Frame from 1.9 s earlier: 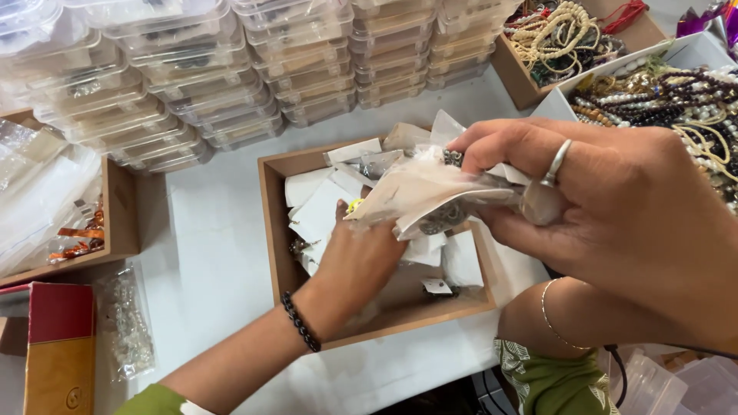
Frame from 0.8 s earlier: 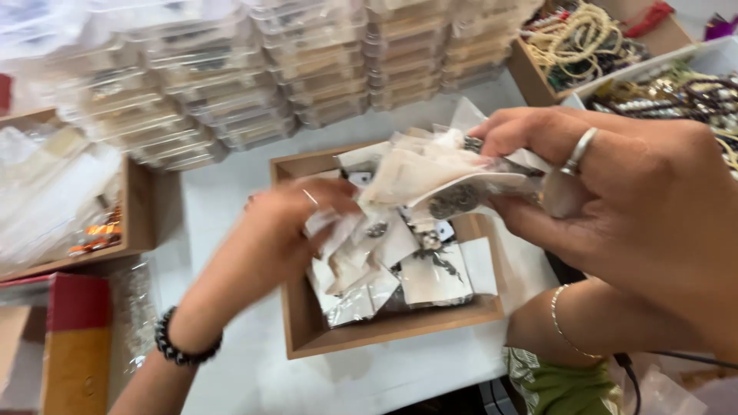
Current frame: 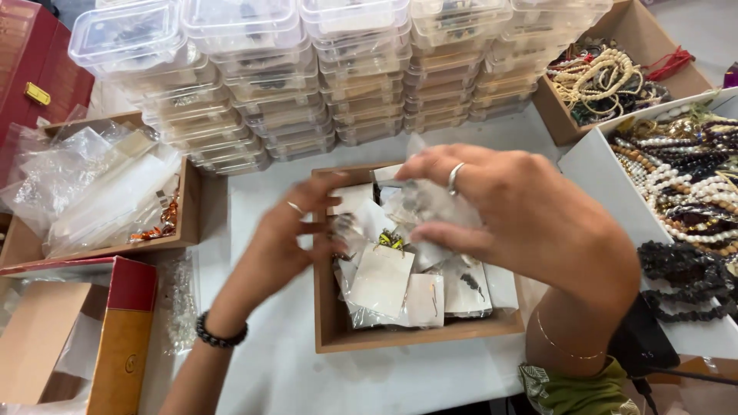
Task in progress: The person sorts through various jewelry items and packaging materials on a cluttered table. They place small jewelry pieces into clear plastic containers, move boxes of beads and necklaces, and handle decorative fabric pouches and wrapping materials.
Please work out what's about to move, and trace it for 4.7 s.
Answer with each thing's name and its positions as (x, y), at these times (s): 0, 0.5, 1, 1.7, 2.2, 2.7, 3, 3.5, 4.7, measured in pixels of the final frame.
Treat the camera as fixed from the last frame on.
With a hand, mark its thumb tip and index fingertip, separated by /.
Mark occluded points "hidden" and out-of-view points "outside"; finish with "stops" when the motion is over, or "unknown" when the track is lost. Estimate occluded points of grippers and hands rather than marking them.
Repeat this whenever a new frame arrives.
bunch of bagged earring cards: (429, 213) (417, 243) hidden hidden hidden hidden hidden hidden hidden
brown cardboard box of earring cards: (415, 254) (415, 254) (415, 254) (415, 254) (415, 254) (415, 254) (408, 268) (399, 260) (419, 262)
long clear packet of beads: (179, 302) (179, 302) (179, 302) (172, 296) (216, 290) (453, 201) (545, 194) stops
left hand: (341, 242)/(340, 178) (297, 242)/(279, 205) (212, 366)/(169, 321) (211, 302)/(165, 285) (225, 314)/(207, 300) (419, 239)/(416, 204) (516, 192)/(532, 174) (531, 189)/(564, 175) (401, 246)/(412, 219)
right hand: (419, 226)/(407, 169) (471, 211)/(463, 153) (434, 331)/(420, 282) (468, 276)/(479, 253) (490, 359)/(505, 303) (432, 383)/(428, 338) (458, 352)/(446, 341) (478, 334)/(467, 332) (404, 388)/(430, 296)

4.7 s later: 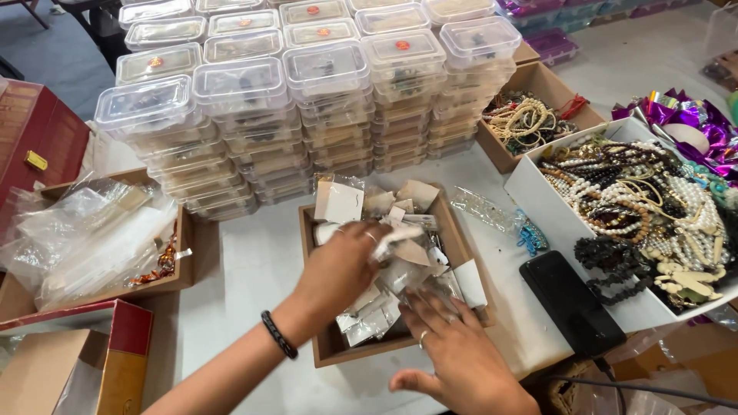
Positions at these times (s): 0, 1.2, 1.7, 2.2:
brown cardboard box of earring cards: (392, 271) (390, 260) (437, 229) (436, 187)
red and gold open box: (63, 363) (63, 363) outside (329, 321)
left hand: (376, 258)/(383, 235) (224, 376)/(173, 339) (139, 409)/(128, 395) (426, 351)/(425, 344)
right hand: (389, 384)/(405, 301) (416, 337)/(421, 321) (469, 325)/(478, 313) (481, 311)/(487, 302)

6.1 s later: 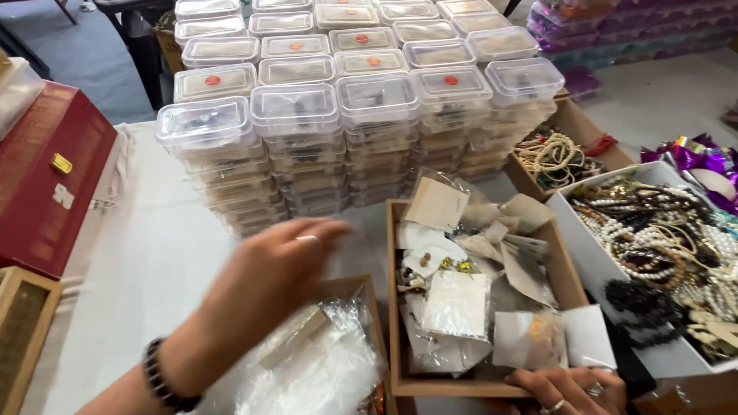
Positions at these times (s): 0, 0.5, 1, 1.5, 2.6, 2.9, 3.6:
brown cardboard box of earring cards: (490, 294) (504, 306) (251, 411) (45, 288) (164, 145) (170, 137) (175, 122)
wooden tray with perforated sides: (21, 340) (21, 340) outside outside outside outside outside
left hand: (325, 254)/(340, 225) (171, 307)/(108, 272) outside outside outside outside outside
right hand: (518, 399)/(522, 375) (516, 393)/(512, 376) outside (121, 343)/(104, 323) (187, 185)/(183, 177) (189, 169)/(189, 163) (195, 153)/(192, 147)

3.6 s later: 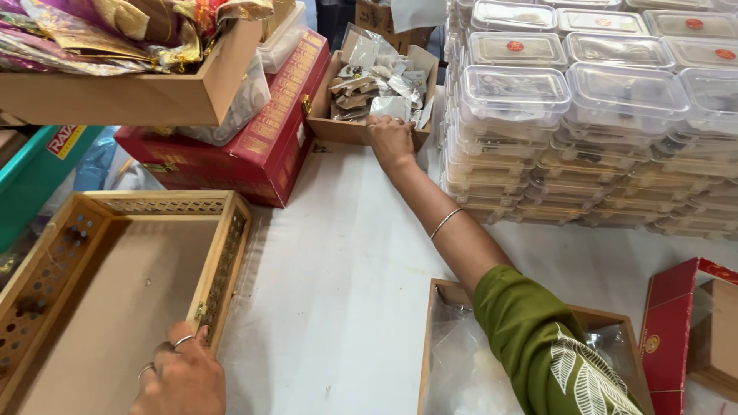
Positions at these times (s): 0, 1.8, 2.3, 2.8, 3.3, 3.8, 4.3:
brown cardboard box of earring cards: (376, 95) (394, 98) stops
brown cardboard box of clear plastic bags: (519, 367) (505, 397) (528, 409) (474, 381) (382, 294) (347, 257) (345, 220)
wooden tray with perforated sides: (125, 305) hidden (187, 295) (146, 308) (102, 345) stops
right hand: (382, 129)/(381, 122) outside outside outside (411, 392)/(377, 365) (368, 344)/(339, 316) (357, 294)/(330, 265)

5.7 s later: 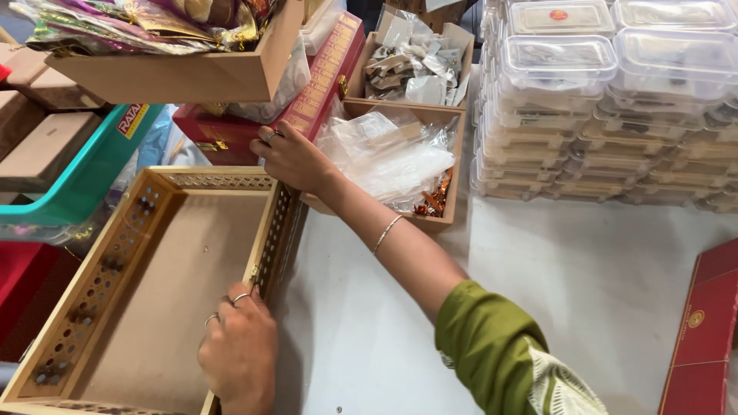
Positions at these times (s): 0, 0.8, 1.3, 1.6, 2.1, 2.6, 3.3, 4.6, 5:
red and gold open box: (709, 334) (709, 334) (709, 334) (710, 368) (424, 325) (317, 307) (354, 326) stops
wooden tray with perforated sides: (161, 294) (221, 245) (214, 324) stops
small clear plastic bag: (317, 144) (497, 150) outside (329, 371) (329, 371) (329, 371) (329, 371) hidden hidden
cardboard box of colorful fabric pouches: (167, 40) (167, 40) (167, 40) (167, 40) (167, 40) (167, 40) (167, 40) (466, 305) (629, 386)
left hand: (250, 289)/(237, 302) (272, 231)/(255, 243) outside outside outside (245, 402)/(257, 380) (257, 225)/(247, 210) outside outside
right hand: (278, 165)/(283, 164) outside outside outside outside outside outside/(686, 392) outside outside

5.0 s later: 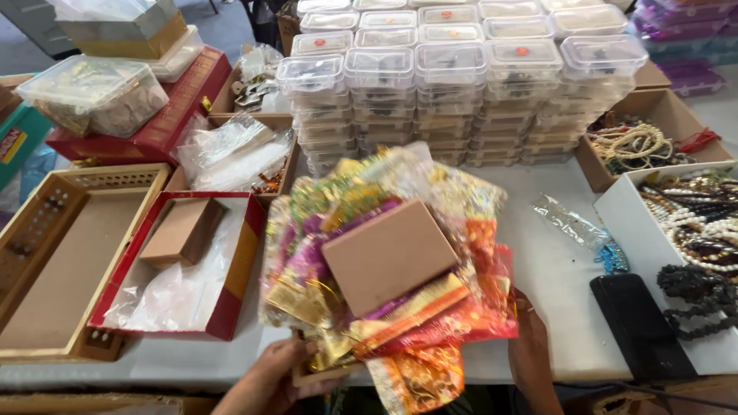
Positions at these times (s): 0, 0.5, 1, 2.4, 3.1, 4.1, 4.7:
cardboard box of colorful fabric pouches: (386, 271) (96, 241) outside (66, 242) (64, 234) stops
clear lidded plastic container of trinkets: (92, 96) (92, 96) (92, 96) (92, 96) (102, 96) (122, 123) (77, 198)
left hand: (303, 341)/(327, 339) (82, 337)/(113, 329) (22, 297)/(36, 292) (78, 299)/(88, 291) (106, 113)/(114, 129) (103, 147)/(107, 149) (37, 217)/(43, 221)
right hand: (521, 301)/(503, 283) (502, 296)/(486, 284) (485, 298)/(477, 288) (460, 296)/(461, 284) (322, 231)/(331, 231) (324, 234)/(333, 236) (327, 233)/(337, 234)

